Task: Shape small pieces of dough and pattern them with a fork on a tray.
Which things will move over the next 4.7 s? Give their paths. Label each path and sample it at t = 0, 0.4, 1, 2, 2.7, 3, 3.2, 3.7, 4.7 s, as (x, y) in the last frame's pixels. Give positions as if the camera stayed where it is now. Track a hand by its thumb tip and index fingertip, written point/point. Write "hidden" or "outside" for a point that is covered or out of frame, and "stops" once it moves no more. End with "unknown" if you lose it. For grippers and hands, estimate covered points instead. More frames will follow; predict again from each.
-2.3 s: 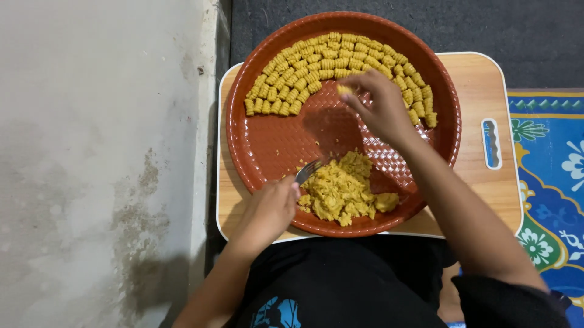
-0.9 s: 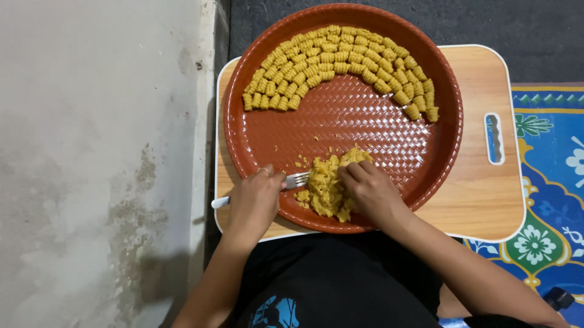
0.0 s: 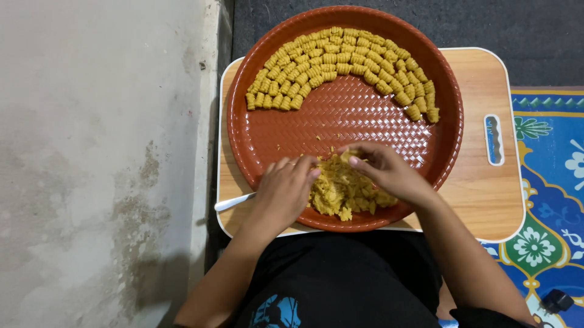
small yellow dough piece: (348, 158) (356, 159) (349, 165) (337, 166) (347, 167) (358, 158) hidden hidden hidden
left hand: (317, 171)/(313, 165) (340, 155)/(335, 161) (351, 172)/(349, 173) (339, 169)/(332, 189) (347, 173)/(346, 187) (339, 173)/(337, 185) (324, 138)/(356, 138) (351, 149)/(380, 144) (331, 137)/(353, 123)
right hand: (348, 164)/(339, 153) (356, 160)/(349, 154) (357, 169)/(353, 158) (361, 182)/(360, 167) (358, 169)/(354, 158) (368, 158)/(366, 148) (338, 179)/(335, 172) (329, 165)/(343, 118) (320, 198)/(324, 146)

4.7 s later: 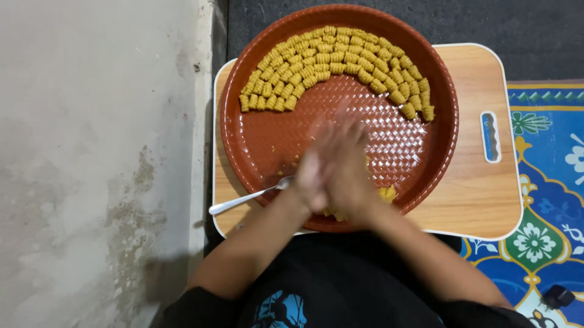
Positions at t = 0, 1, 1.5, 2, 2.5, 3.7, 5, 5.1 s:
metal fork: (258, 193) (277, 184) (305, 175) (316, 173) (320, 170) (323, 166) (328, 167) (329, 167)
small yellow dough piece: hidden (360, 143) (322, 169) (332, 168) (336, 164) (342, 156) stops
left hand: (325, 135)/(349, 120) (273, 186)/(270, 189) (296, 181)/(298, 186) (308, 175)/(308, 184) (314, 177)/(312, 184) (321, 177)/(319, 176) (325, 176)/(323, 178) (322, 175)/(324, 179)
right hand: (313, 197)/(316, 144) (360, 145)/(352, 138) (325, 177)/(320, 158) (339, 175)/(330, 159) (335, 171)/(332, 155) (331, 164)/(332, 144) (348, 145)/(336, 145) (347, 148)/(337, 145)

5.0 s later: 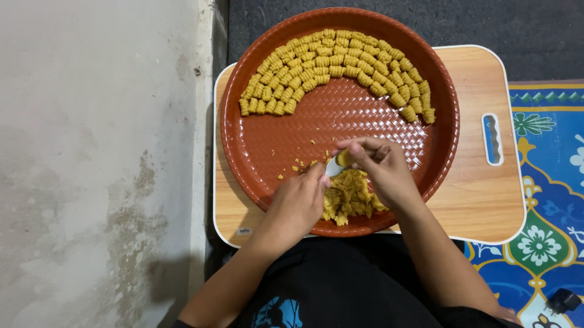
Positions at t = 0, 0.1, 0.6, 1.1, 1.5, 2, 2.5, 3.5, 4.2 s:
metal fork: (330, 169) (331, 170) (326, 174) (328, 182) (324, 177) (326, 174) (325, 173) (324, 173) (295, 171)
small yellow dough piece: (345, 159) (345, 159) (347, 160) (350, 170) (348, 150) (345, 148) (345, 146) (341, 148) (359, 84)
left hand: (327, 178)/(325, 180) (324, 178)/(326, 182) (319, 179)/(322, 185) (324, 183)/(325, 190) (326, 189)/(328, 184) (324, 187)/(328, 185) (324, 184)/(326, 185) (320, 184)/(324, 187) (290, 188)/(294, 188)
right hand: (350, 148)/(338, 148) (349, 150)/(339, 147) (349, 185)/(343, 133) (345, 179)/(338, 161) (336, 166)/(343, 154) (347, 153)/(346, 143) (342, 156)/(344, 143) (337, 158)/(343, 129) (359, 89)/(357, 86)

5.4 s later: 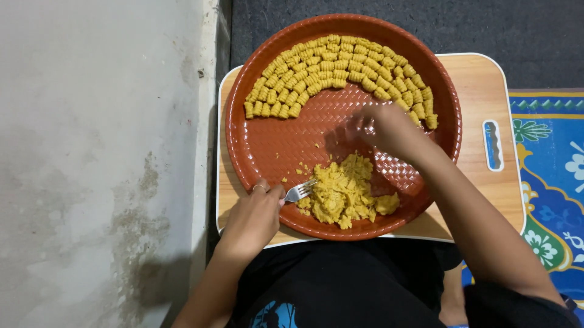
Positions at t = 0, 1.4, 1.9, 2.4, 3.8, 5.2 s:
metal fork: (291, 195) (257, 236) stops
left hand: (281, 201)/(276, 198) (338, 176)/(332, 183) (349, 179)/(348, 187) (350, 185)/(337, 176) (352, 175)/(354, 172) (344, 176)/(345, 188)
right hand: (355, 137)/(351, 126) (348, 189)/(339, 163) (356, 173)/(351, 168) (362, 170)/(348, 169) (355, 177)/(352, 165) (353, 178)/(347, 164)

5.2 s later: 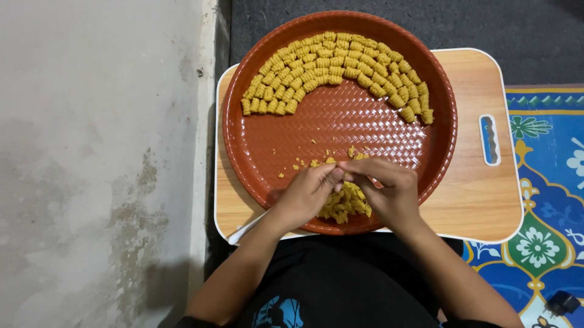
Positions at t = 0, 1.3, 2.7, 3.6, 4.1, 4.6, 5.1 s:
metal fork: (252, 224) (252, 224) (252, 224) (306, 183) (324, 181) stops
small yellow dough piece: (341, 167) hidden (366, 135) (332, 171) (340, 173) (339, 174) (341, 170)
left hand: (341, 171)/(342, 184) (330, 150)/(366, 129) (310, 153)/(309, 113) (300, 188)/(292, 197) (318, 184)/(314, 194) (318, 184)/(316, 196) (323, 181)/(323, 193)
right hand: (349, 173)/(343, 159) (306, 221)/(303, 161) (371, 133)/(354, 126) (337, 177)/(333, 158) (347, 177)/(341, 165) (339, 183)/(337, 164) (336, 178)/(333, 162)

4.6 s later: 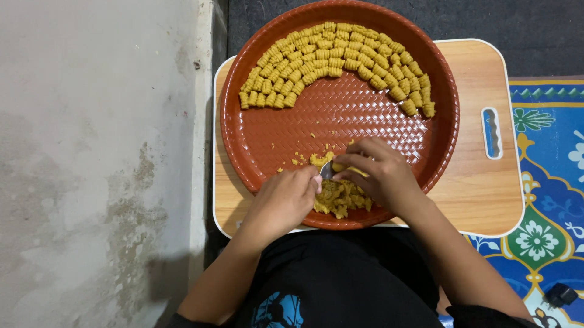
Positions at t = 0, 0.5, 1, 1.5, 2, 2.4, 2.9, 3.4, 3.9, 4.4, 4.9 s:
metal fork: (325, 171) (325, 169) (327, 165) (329, 163) (331, 163) (334, 162) (331, 164) (327, 168) (332, 163) (325, 159) (325, 156)
small yellow dough piece: (339, 167) (340, 162) (342, 158) (346, 153) (353, 150) (354, 151) (347, 152) (349, 160) (357, 148) (346, 145) (346, 141)
left hand: (317, 177)/(315, 189) (322, 174)/(321, 186) (320, 175)/(319, 186) (323, 172)/(324, 172) (324, 172)/(323, 182) (326, 173)/(325, 181) (321, 175)/(323, 183) (321, 175)/(318, 189) (327, 170)/(328, 173) (319, 170)/(318, 178) (319, 167)/(318, 179)
right hand: (338, 176)/(336, 156) (335, 171)/(332, 155) (335, 172)/(342, 126) (336, 159)/(335, 144) (343, 149)/(338, 143) (347, 147)/(338, 144) (357, 142)/(337, 145) (342, 178)/(330, 146) (339, 153)/(338, 143) (337, 158)/(353, 132) (338, 154)/(338, 144)

